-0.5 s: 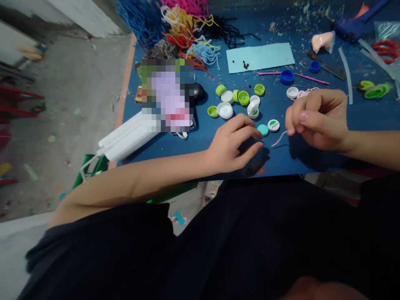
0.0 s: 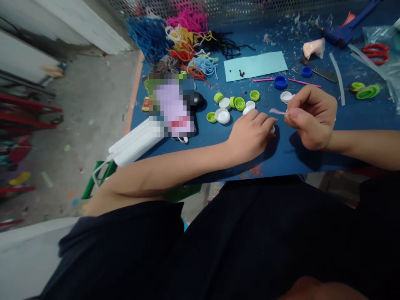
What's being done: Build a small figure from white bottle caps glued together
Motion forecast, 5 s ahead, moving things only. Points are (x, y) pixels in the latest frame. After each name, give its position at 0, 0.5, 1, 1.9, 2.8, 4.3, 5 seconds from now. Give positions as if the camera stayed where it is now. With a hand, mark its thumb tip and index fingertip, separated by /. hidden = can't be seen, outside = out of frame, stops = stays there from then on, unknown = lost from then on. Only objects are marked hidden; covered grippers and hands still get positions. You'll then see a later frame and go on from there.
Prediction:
white bottle cap with green logo: (272, 129) (255, 138) (253, 140) stops
single light pink yarn strand: (269, 134) (266, 131) (267, 128) (263, 139) (262, 141) (262, 136) (261, 135)
left hand: (268, 132)/(274, 122) (252, 144)/(258, 121) (252, 142)/(260, 134) (254, 149)/(255, 135) (258, 149)/(256, 137) (258, 133)/(255, 139) (261, 130)/(254, 138)

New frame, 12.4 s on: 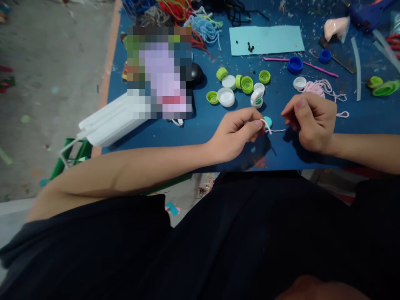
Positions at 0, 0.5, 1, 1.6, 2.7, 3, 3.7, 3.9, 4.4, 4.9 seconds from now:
white bottle cap with green logo: hidden hidden (261, 132) (261, 131) (266, 130) (267, 131) (271, 129) (271, 129) (273, 127) (274, 127)
single light pink yarn strand: (270, 129) (271, 134) (268, 132) (264, 136) hidden hidden (274, 132) (271, 131) (270, 130) (260, 128)
left hand: (269, 121)/(259, 134) (276, 131)/(261, 141) (280, 152)/(261, 128) (279, 147)/(267, 119) (277, 145)/(266, 126) (279, 146)/(269, 127) (272, 125)/(261, 130) (270, 122)/(259, 128) (273, 129)/(264, 130) (256, 121)/(248, 123)
right hand: (295, 99)/(280, 119) (269, 135)/(261, 130) (269, 135)/(268, 132) (267, 141)/(263, 138) (269, 131)/(268, 134) (268, 131)/(268, 135) (267, 137)/(267, 130) (266, 140)/(267, 131) (263, 143)/(266, 130) (265, 138)/(268, 127)

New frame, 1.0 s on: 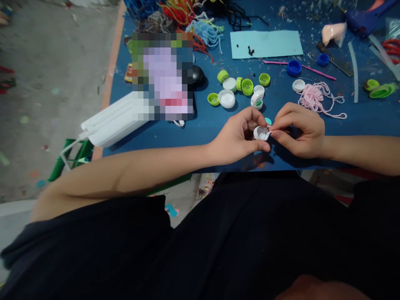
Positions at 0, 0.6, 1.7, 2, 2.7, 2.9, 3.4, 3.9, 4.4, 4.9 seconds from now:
white bottle cap with green logo: (261, 133) (261, 132) (266, 131) (267, 132) (271, 130) (270, 130) (273, 128) (274, 128) (282, 122) (283, 119)
single light pink yarn strand: (268, 133) (264, 137) hidden hidden (273, 133) (271, 133) (270, 131) (260, 129) (269, 127) (263, 124)
left hand: (280, 152)/(261, 129) (278, 148)/(267, 120) (276, 146)/(265, 127) (278, 146)/(269, 129) (271, 127)/(261, 131) (270, 124)/(259, 130) (272, 130)/(263, 132) (256, 122)/(248, 125) (271, 130)/(258, 139) (254, 122)/(245, 136)
right hand: (269, 136)/(268, 133) (267, 142)/(263, 139) (268, 132)/(268, 135) (268, 132)/(268, 136) (267, 138)/(267, 131) (266, 141)/(266, 132) (263, 143)/(266, 131) (265, 139)/(268, 128) (273, 132)/(276, 119) (275, 127)/(277, 111)

